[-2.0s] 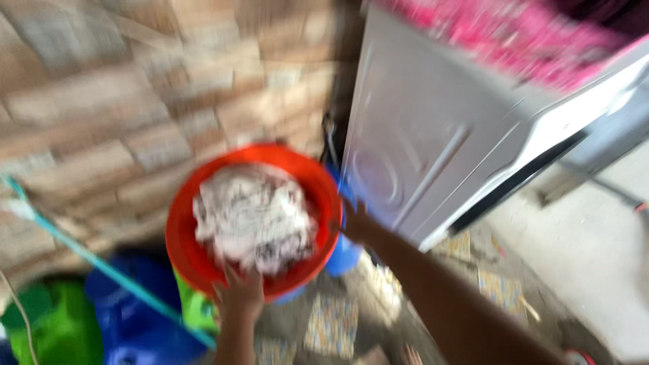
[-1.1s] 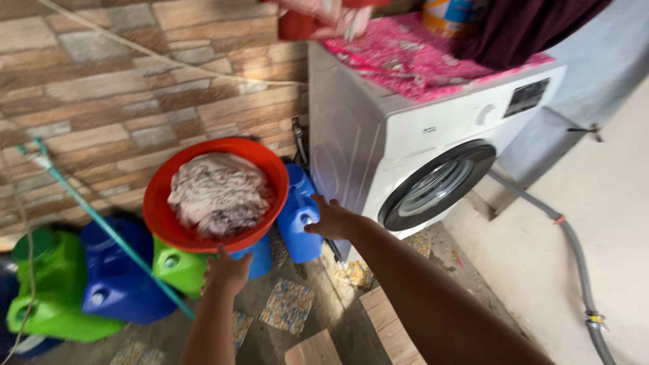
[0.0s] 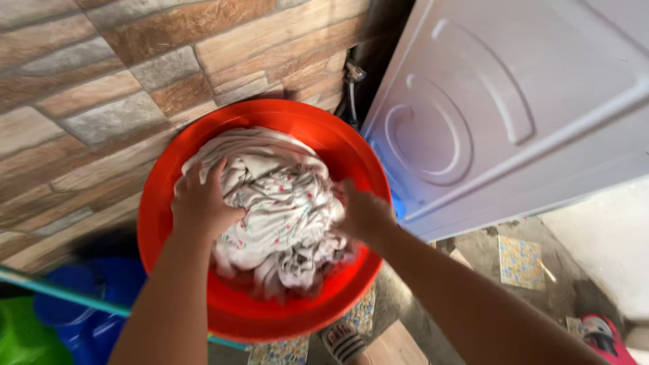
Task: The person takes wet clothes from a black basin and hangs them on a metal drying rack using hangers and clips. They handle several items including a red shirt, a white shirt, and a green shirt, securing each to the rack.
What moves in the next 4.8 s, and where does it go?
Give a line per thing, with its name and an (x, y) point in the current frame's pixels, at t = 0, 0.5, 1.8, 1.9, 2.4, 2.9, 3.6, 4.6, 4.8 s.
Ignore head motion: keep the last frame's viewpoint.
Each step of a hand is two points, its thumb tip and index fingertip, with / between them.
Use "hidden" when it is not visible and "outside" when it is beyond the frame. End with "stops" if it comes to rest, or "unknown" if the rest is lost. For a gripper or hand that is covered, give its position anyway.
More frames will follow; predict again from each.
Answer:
red plastic basin: (265, 218) (265, 218) (252, 221) (253, 222) (259, 230) (271, 229) stops
left hand: (243, 218)/(220, 160) (220, 223)/(218, 170) (307, 359)/(291, 305) (304, 364)/(289, 307) outside/(295, 332) outside outside outside outside
right hand: (329, 230)/(338, 185) (311, 249)/(300, 207) (333, 276)/(338, 281) (334, 281)/(344, 283) (334, 306)/(356, 280) outside/(420, 361) outside outside outside

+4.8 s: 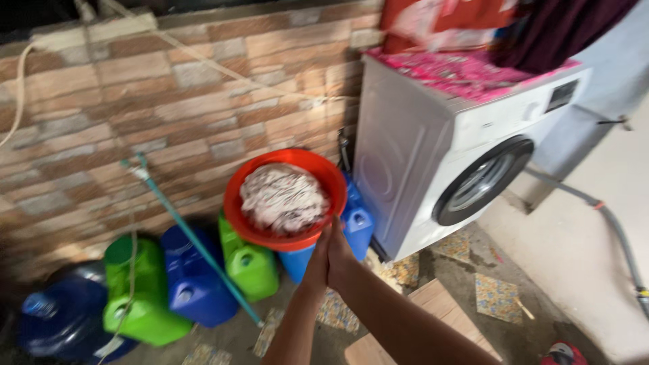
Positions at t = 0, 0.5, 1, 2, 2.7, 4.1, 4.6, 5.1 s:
teal forked pole: (195, 241) (195, 241) (195, 241) (205, 236) (227, 271) outside outside outside
left hand: (321, 229)/(335, 221) (146, 244)/(178, 249) (138, 251)/(151, 247) (151, 203)/(152, 206) (209, 243)/(226, 245) outside outside unknown
right hand: (338, 215)/(321, 225) (152, 271)/(154, 263) (171, 258)/(187, 250) (169, 193)/(172, 183) (210, 238)/(219, 235) outside unknown

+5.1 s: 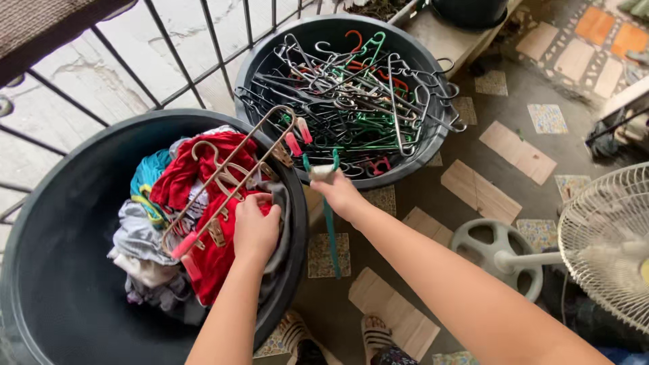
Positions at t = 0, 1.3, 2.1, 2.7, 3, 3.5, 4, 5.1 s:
teal forked pole: (330, 218) hidden hidden hidden hidden hidden (296, 161) (296, 161)
brown hanger with pink clips: (235, 185) outside hidden hidden hidden hidden hidden hidden
left hand: (275, 207)/(265, 199) outside unknown
right hand: (313, 183)/(317, 174) outside unknown

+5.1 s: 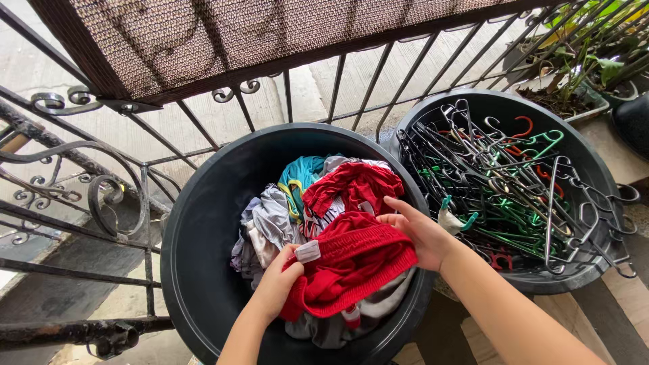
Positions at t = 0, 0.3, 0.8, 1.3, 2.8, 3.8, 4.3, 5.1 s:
long red garment with white patch: (348, 266) (342, 268) (343, 254) (350, 250) (311, 191) hidden hidden hidden
left hand: (303, 266)/(310, 252) (316, 270)/(319, 258) (303, 256)/(295, 244) (311, 267)/(313, 225) (263, 150)/(254, 97) unknown
right hand: (386, 200)/(368, 219) (371, 255)/(363, 236) (383, 211)/(371, 205) (403, 204)/(398, 197) (280, 58)/(287, 70) unknown

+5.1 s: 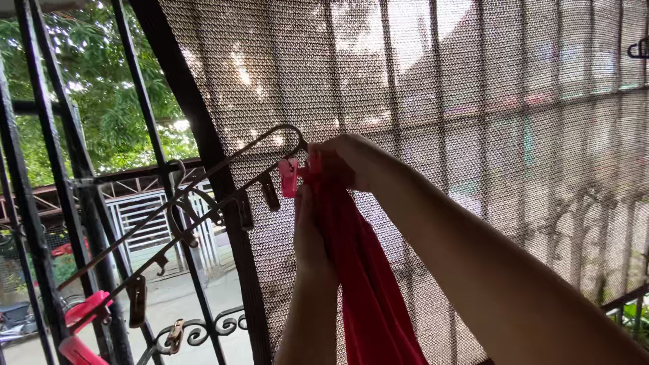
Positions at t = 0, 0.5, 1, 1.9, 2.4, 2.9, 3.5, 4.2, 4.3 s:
long red garment with white patch: (365, 279) (369, 284) (376, 283) (346, 287) stops
left hand: (305, 193)/(317, 178) (310, 188)/(316, 175) (306, 180)/(308, 168) outside outside outside outside outside outside
right hand: (313, 144)/(313, 158) (312, 153)/(313, 161) (309, 153)/(315, 165) outside outside outside outside outside outside

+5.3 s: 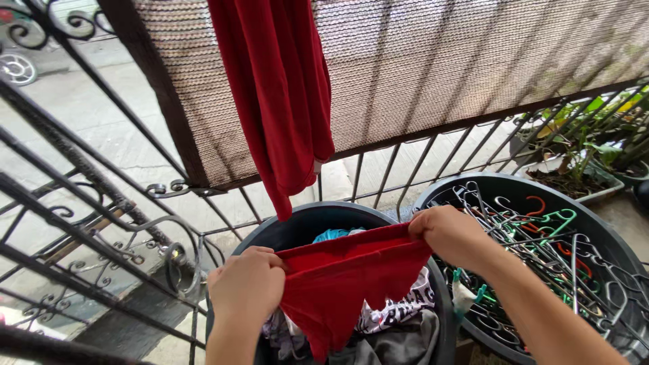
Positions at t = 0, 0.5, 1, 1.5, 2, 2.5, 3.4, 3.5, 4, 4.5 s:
small red shorts: (347, 284) (325, 296) (185, 228) (51, 198) (35, 149) (84, 153) (114, 199) stops
white garment with black print and red trim: (398, 307) (398, 307) hidden hidden hidden hidden (369, 296) (369, 291) (362, 282) (384, 288)
left hand: (272, 277)/(282, 275) (254, 288)/(275, 273) (143, 157)/(156, 160) outside outside outside (319, 321)/(314, 296) (338, 332)/(336, 310) (367, 308)/(366, 284) (370, 299)/(367, 284)
right hand: (433, 236)/(413, 240) (317, 271)/(335, 260) (91, 138)/(136, 154) outside outside outside (339, 300)/(327, 294) (373, 298)/(371, 293) (385, 313)/(374, 304) (422, 300)/(421, 281)

